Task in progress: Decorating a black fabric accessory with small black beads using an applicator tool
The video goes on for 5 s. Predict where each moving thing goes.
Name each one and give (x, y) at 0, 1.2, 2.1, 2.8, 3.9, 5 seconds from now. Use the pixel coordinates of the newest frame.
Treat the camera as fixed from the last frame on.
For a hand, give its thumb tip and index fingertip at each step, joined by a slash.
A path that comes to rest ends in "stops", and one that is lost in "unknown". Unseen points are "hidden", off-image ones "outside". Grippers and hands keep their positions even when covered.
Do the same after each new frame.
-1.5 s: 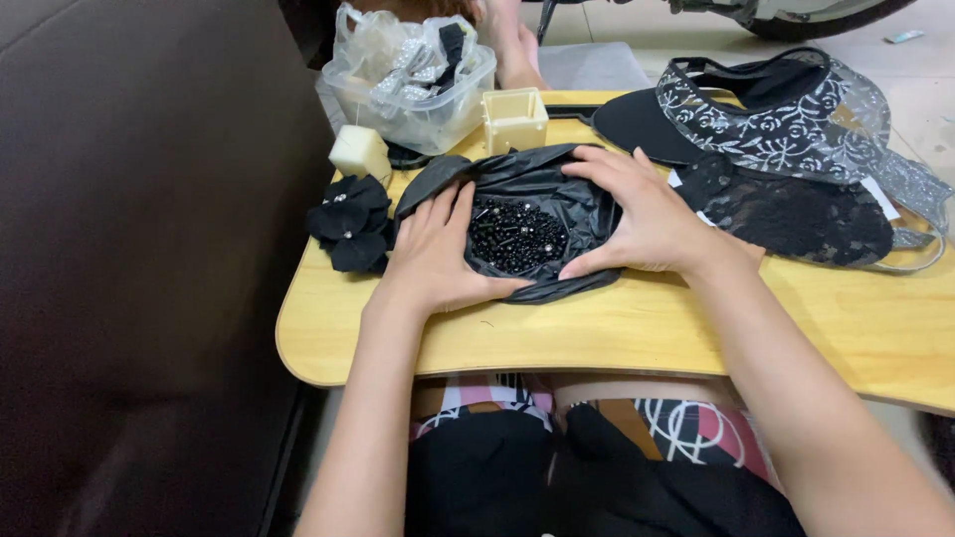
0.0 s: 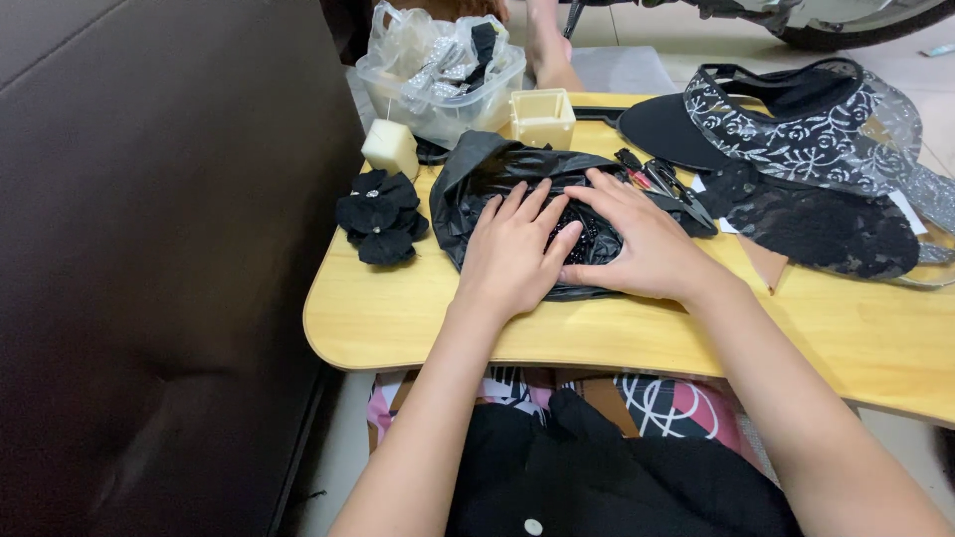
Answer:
left hand: (577, 228)/(564, 198) (569, 231)/(569, 213) (564, 228)/(568, 215) (564, 227)/(567, 215) (564, 228)/(567, 215) (556, 216)/(541, 217)

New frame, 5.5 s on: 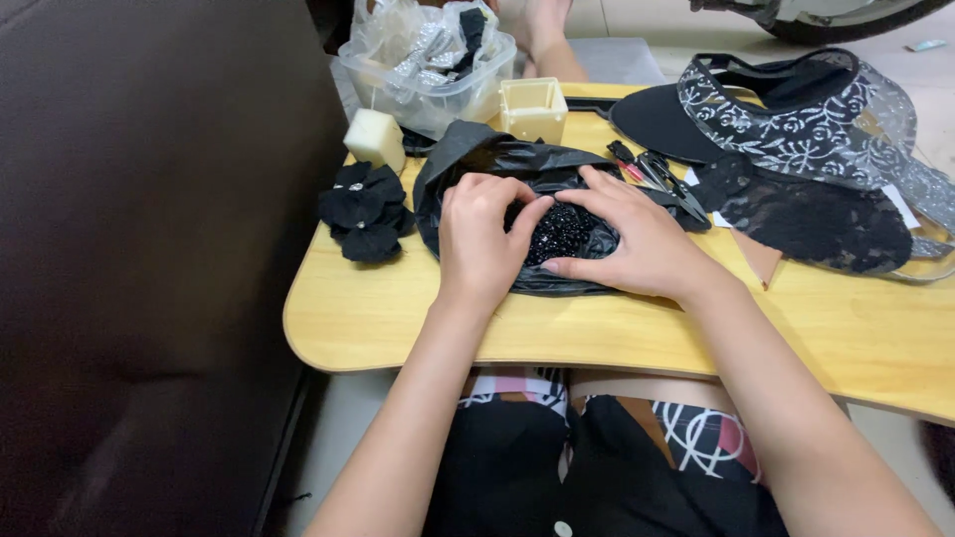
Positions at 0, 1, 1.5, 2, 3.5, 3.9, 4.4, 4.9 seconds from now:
left hand: (547, 202)/(530, 208) (546, 198)/(530, 213) (547, 201)/(534, 213) (548, 213)/(535, 225) (539, 211)/(526, 218) (532, 203)/(521, 223) (556, 234)/(560, 227) (546, 229)/(554, 224)

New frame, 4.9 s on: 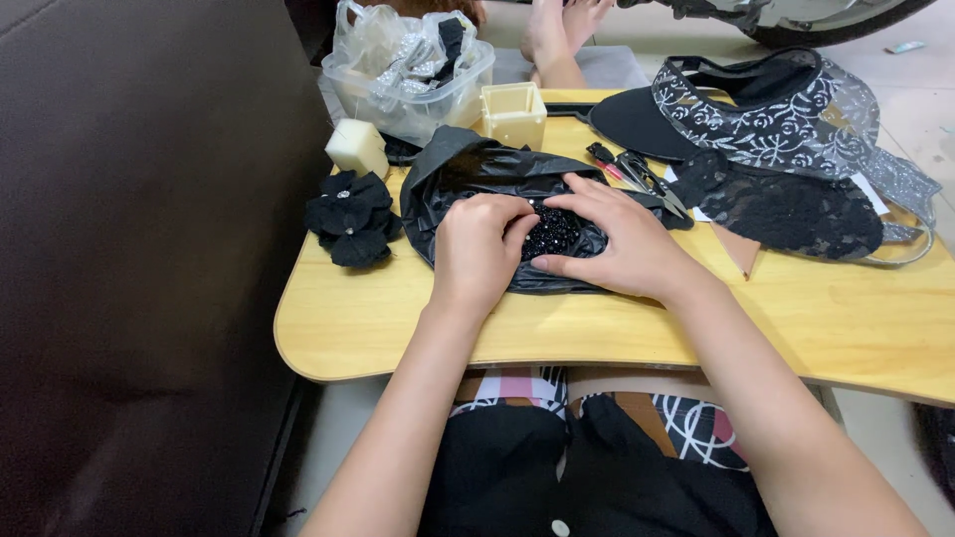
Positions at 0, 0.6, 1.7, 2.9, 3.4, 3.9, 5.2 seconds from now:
black plastic bag of beads: (516, 212) (515, 213) (520, 200) (522, 201) (517, 201) (520, 184) (517, 150)
left hand: (530, 216)/(537, 212) (532, 217)/(533, 212) (539, 211)/(536, 210) (542, 203)/(534, 210) (542, 210)/(533, 207) (521, 164)/(520, 148) (333, 185)/(327, 178)
right hand: (543, 268)/(545, 204) (544, 271)/(546, 207) (543, 270)/(550, 199) (546, 274)/(550, 204) (545, 273)/(552, 199) (534, 255)/(551, 145) (516, 176)/(515, 190)

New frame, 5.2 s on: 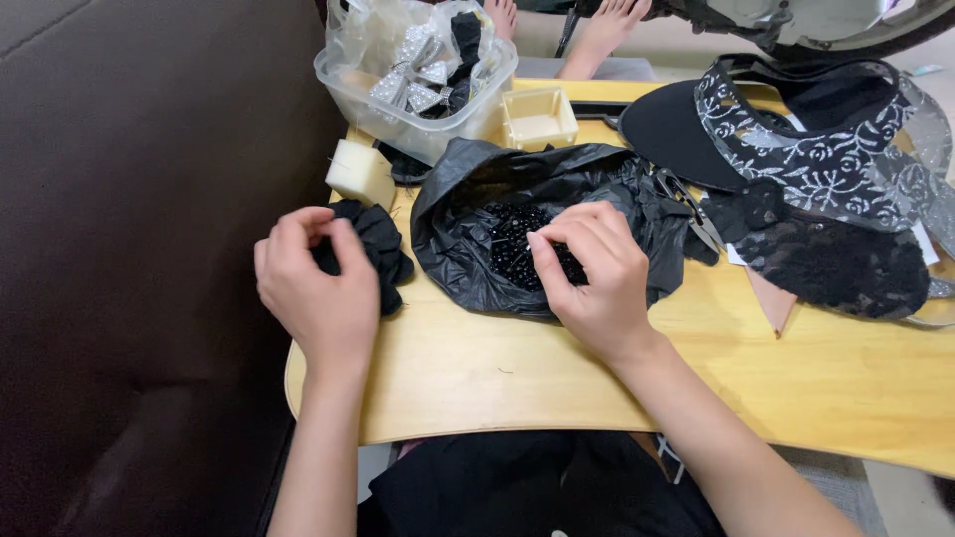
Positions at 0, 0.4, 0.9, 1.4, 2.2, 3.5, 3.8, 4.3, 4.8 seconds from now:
black fabric flower: (373, 260) (360, 265) (364, 249) (495, 266) (501, 243) (524, 241) (476, 236) (415, 237) (413, 245)
left hand: (337, 226)/(329, 221) (369, 260)/(321, 227) (370, 216)/(318, 211) (496, 211)/(473, 192) (520, 230)/(501, 215) (535, 255)/(509, 200) (501, 227)/(496, 220) (455, 224)/(455, 221) (444, 228)/(447, 230)
right hand: (538, 230)/(536, 246) (544, 227)/(544, 248) (549, 226)/(549, 248) (517, 235)/(508, 236) (540, 221)/(535, 219) (552, 216)/(536, 226) (510, 218)/(505, 227) (466, 218)/(455, 228) (487, 218)/(482, 225)

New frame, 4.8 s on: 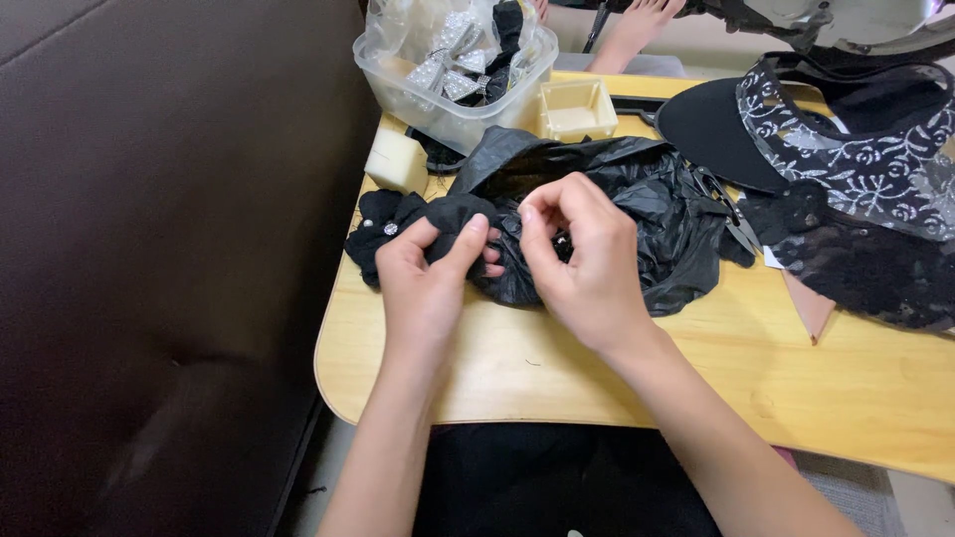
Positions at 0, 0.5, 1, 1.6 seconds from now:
black fabric flower: (458, 233) (465, 238) (436, 235) (450, 249)
left hand: (483, 218)/(485, 221) (496, 227)/(498, 232) (458, 226)/(457, 226) (474, 243)/(476, 245)
right hand: (531, 209)/(525, 217) (511, 223)/(503, 232) (534, 226)/(529, 232) (492, 240)/(484, 237)

